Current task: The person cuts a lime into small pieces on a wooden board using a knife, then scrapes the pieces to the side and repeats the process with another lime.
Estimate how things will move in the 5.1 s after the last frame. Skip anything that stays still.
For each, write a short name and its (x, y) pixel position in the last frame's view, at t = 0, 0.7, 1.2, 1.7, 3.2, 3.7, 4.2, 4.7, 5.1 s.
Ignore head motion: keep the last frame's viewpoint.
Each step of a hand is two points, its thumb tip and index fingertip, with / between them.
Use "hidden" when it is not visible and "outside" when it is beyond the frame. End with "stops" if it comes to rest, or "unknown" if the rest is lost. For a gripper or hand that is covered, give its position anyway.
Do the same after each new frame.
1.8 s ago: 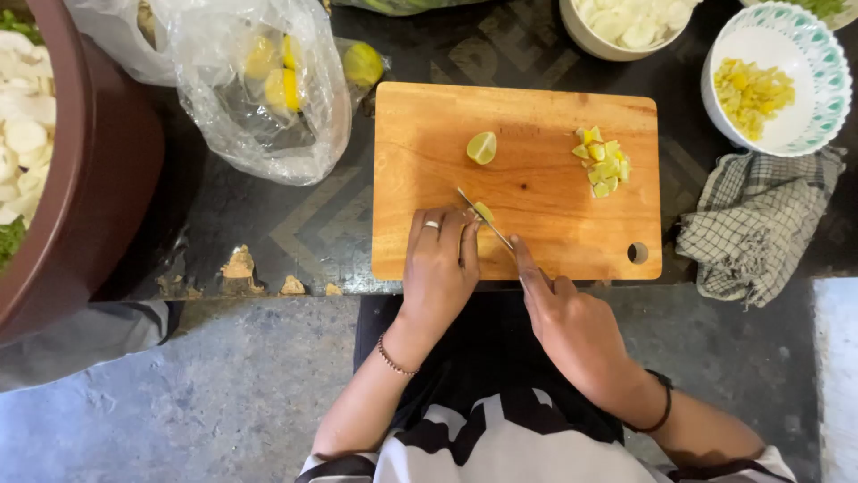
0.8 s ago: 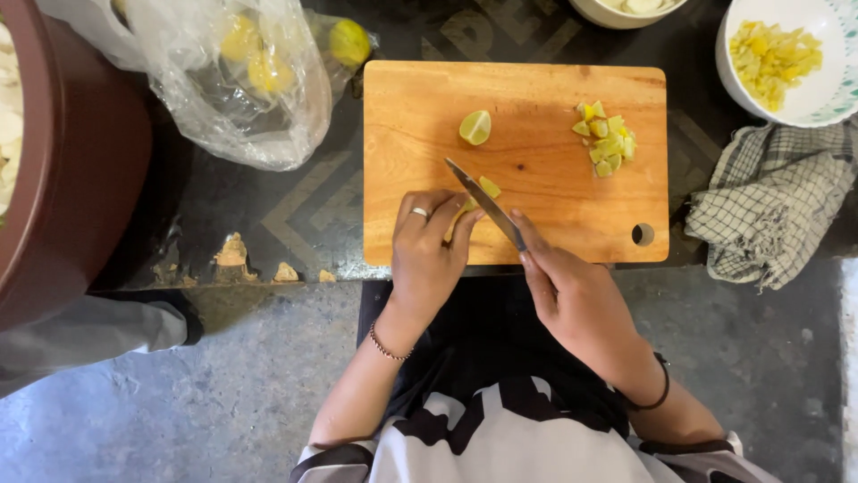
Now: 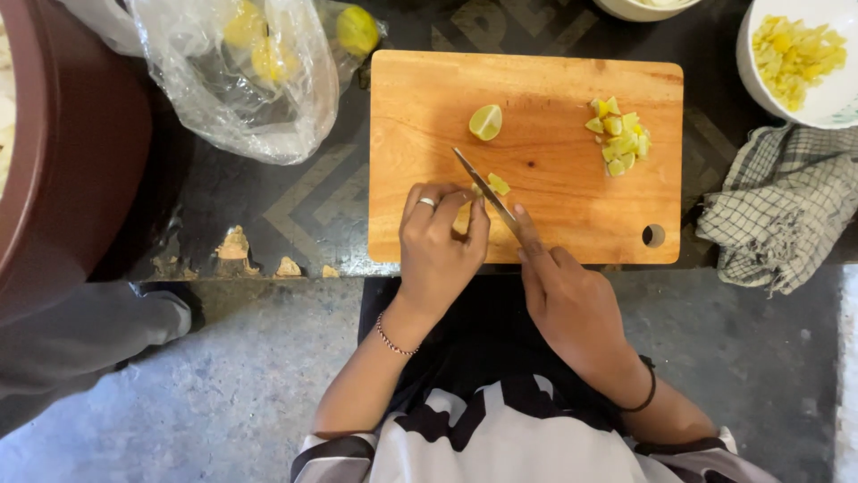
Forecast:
small kitchen knife: (499, 205) (492, 195) (469, 169) (473, 171) (488, 191) (473, 168) (524, 169) (560, 186) (569, 209)
small lime slice: (483, 189) (482, 186) (467, 179) (474, 179) (481, 188) (480, 189) (488, 186) (508, 190) (506, 202)
left hand: (476, 203)/(470, 196) (477, 195)/(465, 185) (471, 193)/(467, 188) (472, 190)/(459, 174) (479, 200)/(465, 181) (484, 206)/(468, 186) (476, 194)/(468, 175) (521, 202)/(504, 180) (531, 224)/(505, 208)
right hand: (523, 261)/(520, 206) (519, 258)/(509, 202) (495, 224)/(490, 165) (503, 225)/(495, 172) (535, 251)/(507, 196) (500, 224)/(495, 156) (539, 209)/(535, 160) (569, 226)/(574, 194) (581, 255)/(585, 221)

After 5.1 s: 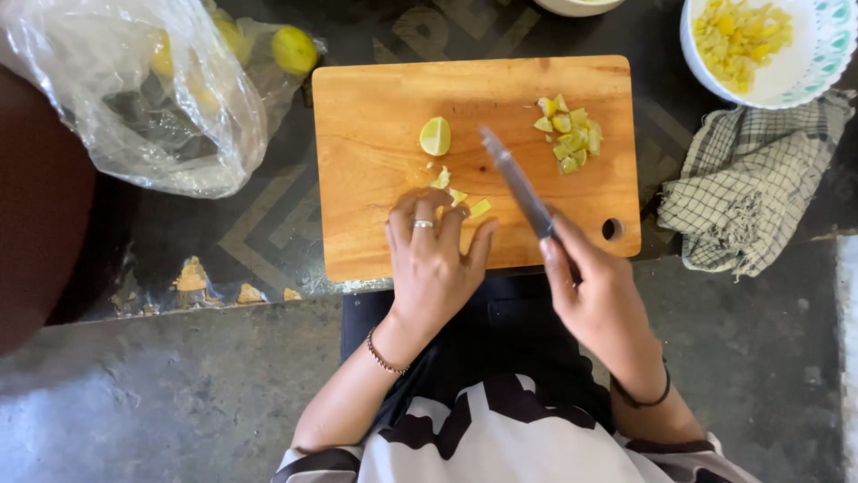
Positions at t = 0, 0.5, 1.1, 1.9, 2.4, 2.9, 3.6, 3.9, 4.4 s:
small kitchen knife: (528, 201) (502, 227) (487, 202) (467, 235) (559, 189) (544, 176) (465, 216) (466, 219) (446, 201)
lime wedge: (434, 136) (434, 136) (434, 136) (434, 136) (457, 111) (420, 158) (426, 185) (430, 186) (434, 189)
left hand: (491, 221)/(463, 207) (476, 221)/(469, 213) (486, 228)/(478, 221) (427, 157)/(429, 125) (458, 134)/(463, 97) (427, 174)/(424, 130) (433, 198)/(417, 188) (430, 199)/(417, 185) (425, 201)/(419, 193)
right hand: (545, 247)/(546, 211) (522, 267)/(531, 248) (509, 238)/(520, 238) (479, 267)/(483, 248) (572, 227)/(571, 211) (553, 222)/(565, 192) (481, 257)/(491, 229) (480, 262)/(490, 241) (467, 245)/(476, 222)

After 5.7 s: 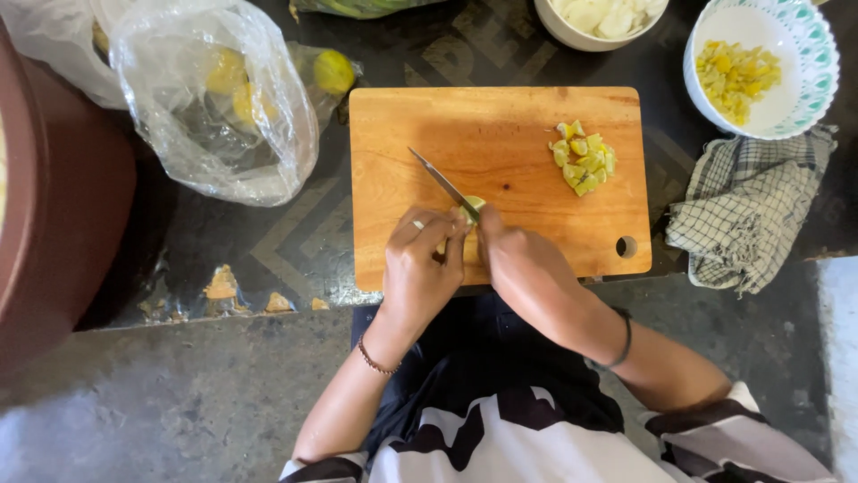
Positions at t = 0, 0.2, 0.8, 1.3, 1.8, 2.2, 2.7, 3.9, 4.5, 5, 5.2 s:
small kitchen knife: (461, 201) (457, 197) (498, 243) (523, 218) (504, 231) (502, 231) (486, 217) (476, 207) (490, 226) (464, 195) (465, 191)
lime wedge: (468, 209) (466, 210) (426, 204) (428, 196) (429, 188) stops
left hand: (459, 226)/(460, 223) (459, 229)/(458, 228) (434, 208)/(412, 180) (474, 213)/(467, 190) (474, 214)/(466, 219) (471, 214)/(468, 212) (471, 218)/(468, 213) (467, 213)/(464, 210) stops
right hand: (493, 242)/(495, 225) (483, 236)/(492, 222) (515, 277)/(528, 267) (532, 264)/(546, 261) (517, 268)/(528, 247) (514, 268)/(526, 253) (494, 251)/(513, 258) (495, 244)/(508, 244) (506, 260)/(526, 266) (497, 229)/(504, 222) (488, 224)/(502, 206)

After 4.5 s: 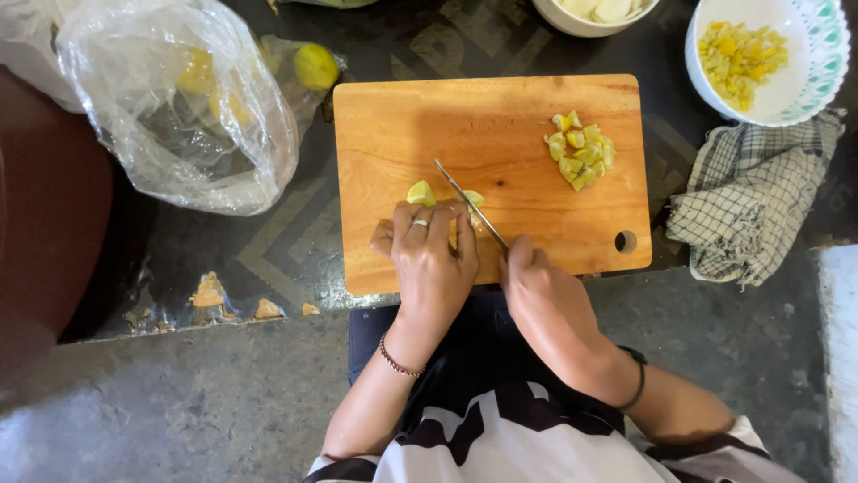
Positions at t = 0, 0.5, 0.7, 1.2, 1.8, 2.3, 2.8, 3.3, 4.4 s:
small kitchen knife: (488, 227) (460, 195) (460, 191) (475, 211) (453, 189) (471, 199) (519, 206) (499, 237) (459, 199)
right hand: (505, 263)/(525, 268) (495, 231)/(502, 222) (485, 226)/(499, 206) (504, 248)/(518, 249) (489, 225)/(496, 214) (503, 232)/(512, 208) (531, 254)/(545, 233) (515, 275)/(529, 249) (478, 236)/(500, 238)

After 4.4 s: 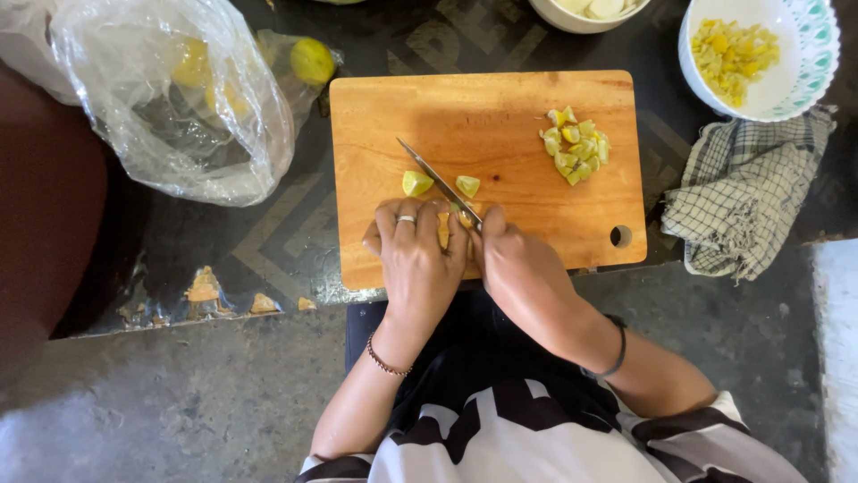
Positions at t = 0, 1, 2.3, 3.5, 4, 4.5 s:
small kitchen knife: (456, 199) (510, 258) (513, 246) (459, 203) (503, 237) (502, 209)
cut lime chunk: (468, 185) (468, 185) (467, 212) (469, 215) (458, 207) (466, 213)
left hand: (453, 222)/(441, 209) (438, 194)/(445, 174) (467, 223)/(457, 211) (466, 233)/(462, 230) (456, 220)/(450, 215) (457, 224)/(450, 206)
right hand: (475, 236)/(496, 237) (529, 295)/(550, 300) (528, 282)/(547, 277) (482, 234)/(499, 239) (522, 272)/(545, 270) (514, 245)/(536, 243)

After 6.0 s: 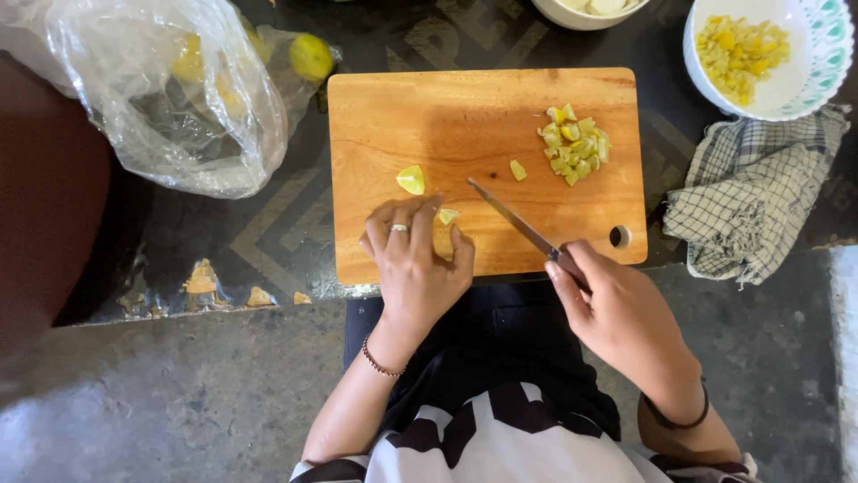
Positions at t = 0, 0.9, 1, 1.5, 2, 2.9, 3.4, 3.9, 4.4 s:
small kitchen knife: (534, 237) (568, 210) (559, 211) (507, 222) (507, 222) (487, 231) (458, 194) (494, 240) (469, 210)
lime wedge: (410, 178) (413, 182) (421, 186) (456, 199) (457, 207) stops
left hand: (451, 227)/(440, 197) (420, 204)/(401, 169) (424, 203)/(408, 172) (453, 213)/(440, 196) (474, 226)/(444, 200) (460, 223)/(449, 208) (454, 226)/(447, 214) (453, 219)/(441, 204) (458, 224)/(445, 207)
right hand: (549, 269)/(565, 276) (575, 240)/(594, 249) (571, 245)/(592, 251) (528, 263)/(533, 230) (528, 265)/(534, 233) (505, 271)/(519, 255) (474, 231)/(496, 237) (508, 279)/(533, 278) (481, 243)/(502, 248)

